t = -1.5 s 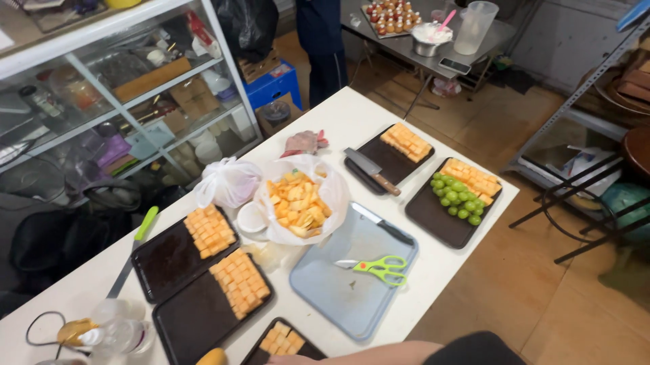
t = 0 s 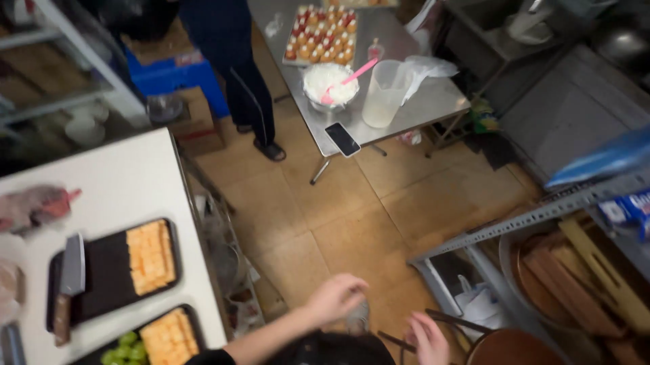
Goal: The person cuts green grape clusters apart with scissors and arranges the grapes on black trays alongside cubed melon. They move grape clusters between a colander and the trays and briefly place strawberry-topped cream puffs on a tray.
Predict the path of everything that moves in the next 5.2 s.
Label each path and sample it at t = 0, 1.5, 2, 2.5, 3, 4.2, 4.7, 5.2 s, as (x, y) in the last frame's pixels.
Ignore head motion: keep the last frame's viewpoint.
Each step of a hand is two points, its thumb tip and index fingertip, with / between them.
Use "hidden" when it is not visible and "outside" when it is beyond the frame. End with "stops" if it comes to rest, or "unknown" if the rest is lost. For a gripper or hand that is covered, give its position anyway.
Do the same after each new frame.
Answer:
left hand: (362, 298)/(365, 289) (287, 83)/(285, 77) (298, 78)/(296, 71) (299, 80)/(297, 73) (299, 82)/(296, 72) (293, 81)/(292, 74) (284, 85)/(283, 79) (284, 85)/(284, 79)
right hand: (411, 311)/(409, 302) (300, 69)/(302, 68) (299, 74)/(302, 75) (298, 72)/(300, 73) (301, 71)/(302, 71) (313, 57)/(315, 57) (297, 42)/(302, 38) (300, 39)/(303, 41)

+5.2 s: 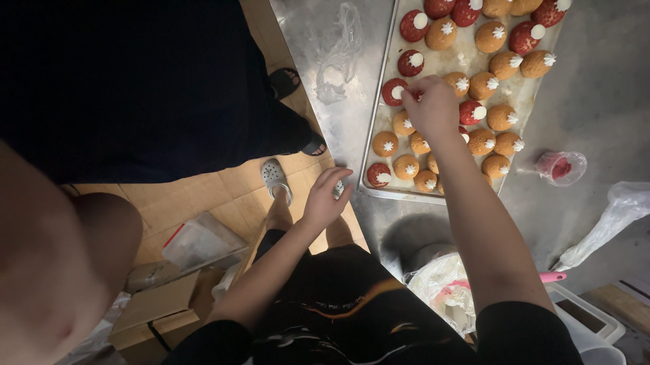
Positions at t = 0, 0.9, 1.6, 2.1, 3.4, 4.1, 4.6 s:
left hand: (352, 185)/(351, 170) (348, 184)/(346, 169) (345, 188)/(345, 172) (378, 112)/(394, 72) (349, 203)/(343, 178) outside outside
right hand: (395, 85)/(401, 83) (398, 80)/(405, 81) (440, 174)/(445, 166) (428, 256)/(430, 246) (462, 313)/(449, 302) outside outside

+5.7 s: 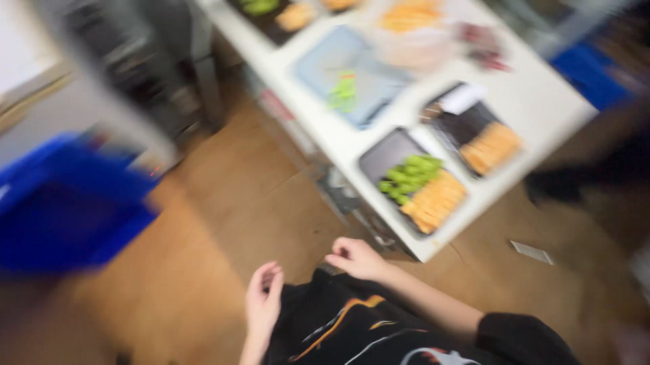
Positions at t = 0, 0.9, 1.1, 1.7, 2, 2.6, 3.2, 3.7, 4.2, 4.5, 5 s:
left hand: (280, 273)/(276, 263) (299, 257)/(307, 247) (299, 270)/(307, 260) (281, 262)/(286, 250) (248, 207)/(251, 198) (252, 143)/(257, 135) (281, 59)/(284, 53) outside outside outside outside
right hand: (329, 260)/(342, 260) (297, 288)/(303, 293) (305, 296)/(309, 301) (302, 270)/(306, 275) (268, 217)/(278, 225) (280, 176)/(288, 181) (310, 92)/(313, 93) (273, 56)/(277, 57) (277, 65)/(284, 68) (273, 58)/(279, 63) (268, 53)/(273, 57)

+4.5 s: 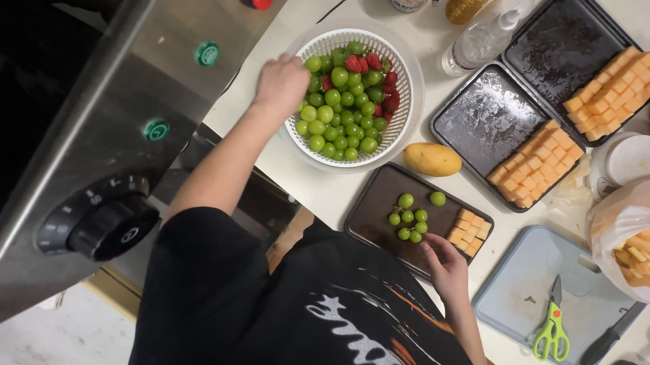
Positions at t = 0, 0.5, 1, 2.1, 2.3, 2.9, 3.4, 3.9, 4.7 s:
left hand: (292, 86)/(295, 83) (298, 95)/(298, 98) (301, 92)/(299, 93) (375, 202)/(376, 196) (341, 158)/(343, 156) (296, 86)/(297, 90) (299, 83)/(297, 87) (310, 81)/(304, 82) (333, 77)/(321, 65)
right hand: (424, 247)/(426, 238) (419, 246)/(420, 236) (416, 247)/(417, 237) (415, 254)/(415, 244) (416, 253)/(417, 242) (417, 252)/(417, 243) (417, 251)/(417, 242) (413, 249)/(414, 239) (395, 150)/(393, 136)

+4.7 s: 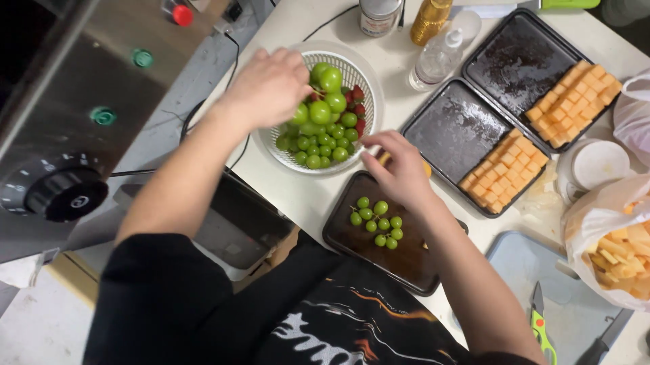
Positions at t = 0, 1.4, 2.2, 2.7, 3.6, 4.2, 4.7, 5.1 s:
large bunch of green grapes: (317, 101) (326, 132) (323, 133) (314, 114) (396, 223) (420, 267) (396, 248) (368, 233)
small red strawberry: hidden (332, 128) (333, 132) (360, 121) hidden hidden hidden hidden
left hand: (307, 94)/(297, 84) (326, 126)/(317, 119) (324, 131)/(314, 122) (301, 120)/(293, 111) (385, 180)/(387, 190) (410, 209)/(417, 223) (369, 187)/(406, 212) (361, 179)/(394, 194)
right hand: (366, 159)/(365, 146) (348, 135)/(334, 117) (345, 145)/(336, 125) (362, 129)/(364, 116) (462, 243)/(410, 200) (456, 302)/(439, 261) (377, 292)/(413, 248) (391, 284)/(409, 246)

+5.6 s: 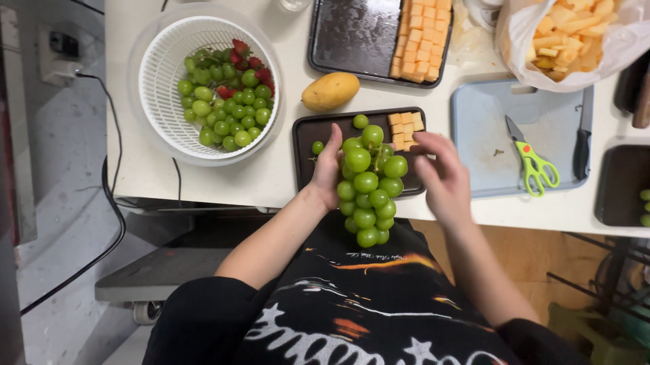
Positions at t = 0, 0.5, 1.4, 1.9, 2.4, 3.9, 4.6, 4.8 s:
large bunch of green grapes: (369, 186) (369, 193) (362, 188) (342, 184) (385, 213) (534, 200) (494, 167) (472, 162)
single green grape: hidden (384, 144) (431, 127) (471, 343) hidden hidden hidden hidden
left hand: (333, 124)/(386, 141) (358, 129)/(388, 153) (359, 142)/(372, 143) (330, 139)/(354, 141) (396, 167)/(413, 179) (493, 164)/(540, 177) (474, 144)/(477, 117) (452, 143)/(452, 116)
right hand: (413, 161)/(411, 141) (390, 151)/(382, 136) (412, 132)/(421, 117) outside/(479, 313) outside (564, 219)/(580, 212) (524, 181)/(518, 167) (499, 178)/(490, 165)

